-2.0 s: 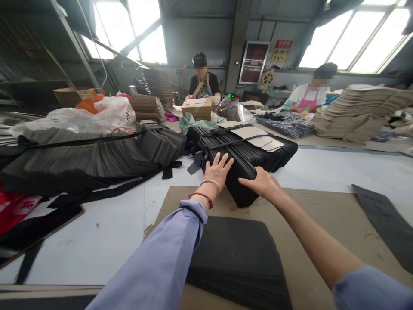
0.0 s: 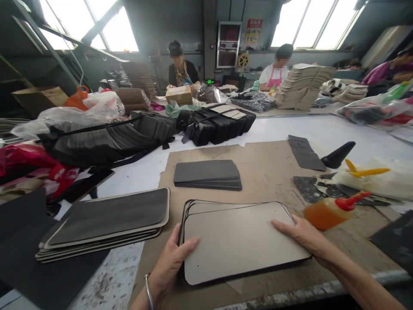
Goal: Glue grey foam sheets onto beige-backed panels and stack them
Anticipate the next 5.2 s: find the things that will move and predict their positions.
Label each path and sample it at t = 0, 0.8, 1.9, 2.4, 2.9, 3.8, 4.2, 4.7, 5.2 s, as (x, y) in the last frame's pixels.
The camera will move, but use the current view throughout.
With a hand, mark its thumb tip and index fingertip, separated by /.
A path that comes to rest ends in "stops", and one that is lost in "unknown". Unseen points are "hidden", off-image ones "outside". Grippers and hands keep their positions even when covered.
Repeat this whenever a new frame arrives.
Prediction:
stack of beige-backed panels: (240, 242) (251, 233) (244, 230) (238, 229) (238, 229) (231, 236) (231, 236) (233, 234) (237, 231)
glue bottle with red nozzle: (328, 213) (328, 213) hidden (274, 241) (241, 224) (185, 196) (197, 192) (254, 209) (217, 226)
beige-backed panel: (241, 243) (251, 213) (244, 227) (237, 226) (237, 226) (232, 233) (231, 233) (234, 230) (238, 228)
left hand: (199, 237)/(191, 222) (202, 253)/(189, 233) (201, 225)/(193, 235) (266, 276)/(251, 234) (242, 263)/(240, 243) (203, 259)/(203, 245) (201, 258)/(202, 246) (199, 256)/(202, 245) (197, 256)/(202, 251)
right hand: (274, 218)/(277, 219) (297, 234)/(299, 213) unknown

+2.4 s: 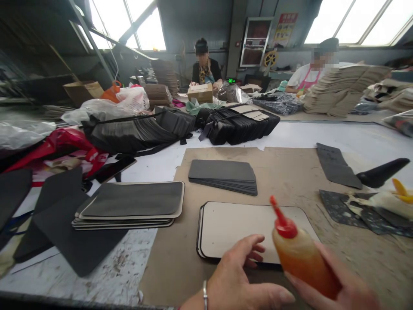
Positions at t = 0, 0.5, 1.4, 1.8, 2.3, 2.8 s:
stack of beige-backed panels: (252, 234) (252, 234) (242, 241) (241, 241) (244, 239) (249, 238)
glue bottle with red nozzle: (303, 258) (265, 231) (207, 191) (220, 188) (281, 219) (241, 228)
beige-backed panel: (252, 231) (252, 231) (243, 238) (242, 238) (245, 236) (251, 234)
left hand: (285, 294)/(268, 244) (257, 272)/(255, 251) (212, 257)/(214, 244) (210, 256)/(213, 245) (209, 254)/(213, 244) (207, 253)/(212, 249)

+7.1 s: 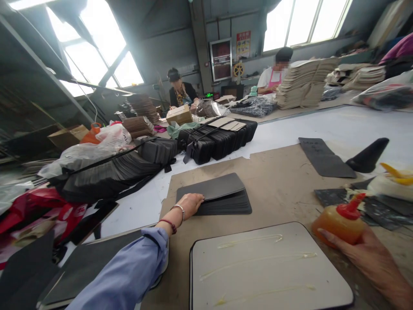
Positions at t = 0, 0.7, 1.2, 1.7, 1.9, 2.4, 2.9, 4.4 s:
grey foam sheet: (212, 189) (210, 191) (209, 185) (225, 196) (239, 185) (252, 279) (256, 272) (262, 269)
left hand: (202, 201)/(204, 202) (203, 203)/(204, 201) (198, 194)/(201, 196) (198, 212)/(187, 185) (192, 229)/(185, 188) (185, 275)/(190, 267) (202, 254)/(194, 270) outside/(231, 273)

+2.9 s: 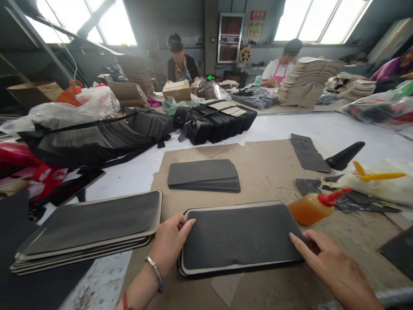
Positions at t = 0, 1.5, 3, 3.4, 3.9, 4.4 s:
grey foam sheet: (240, 236) (245, 234) (251, 236) (243, 238) (242, 230) (253, 221)
beige-backed panel: (240, 239) (244, 237) (250, 241) (243, 243) (245, 239) (259, 233)
left hand: (194, 219)/(185, 232) (219, 274)/(219, 235) (183, 244)/(179, 218) (188, 231)/(191, 220) (197, 217)/(198, 201) (247, 240)/(237, 201)
right hand: (292, 237)/(304, 246) (288, 234)/(302, 230) (296, 212)/(298, 199) (289, 220)/(278, 220) (293, 225)/(286, 221) (304, 222)/(283, 224)

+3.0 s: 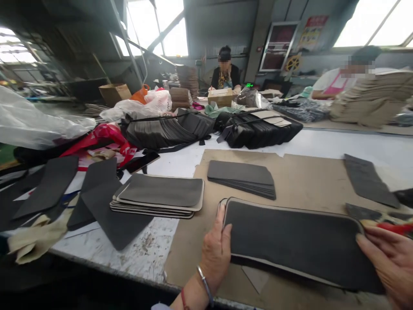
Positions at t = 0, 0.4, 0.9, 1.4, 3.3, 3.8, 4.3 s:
grey foam sheet: (294, 241) (284, 241) (288, 231) (306, 223) (163, 186) (157, 176) (146, 197)
beige-backed panel: (294, 244) (290, 246) (308, 244) (343, 247) (156, 175) (144, 163) (145, 189)
left hand: (228, 226)/(224, 205) (236, 215)/(235, 209) (260, 201)/(256, 191) (332, 212)/(314, 190) (122, 177)/(127, 184) (128, 171)/(131, 179) (115, 177)/(118, 186)
right hand: (352, 235)/(355, 224) (341, 241)/(324, 240) (344, 248)/(335, 242) (362, 248)/(330, 244) unknown

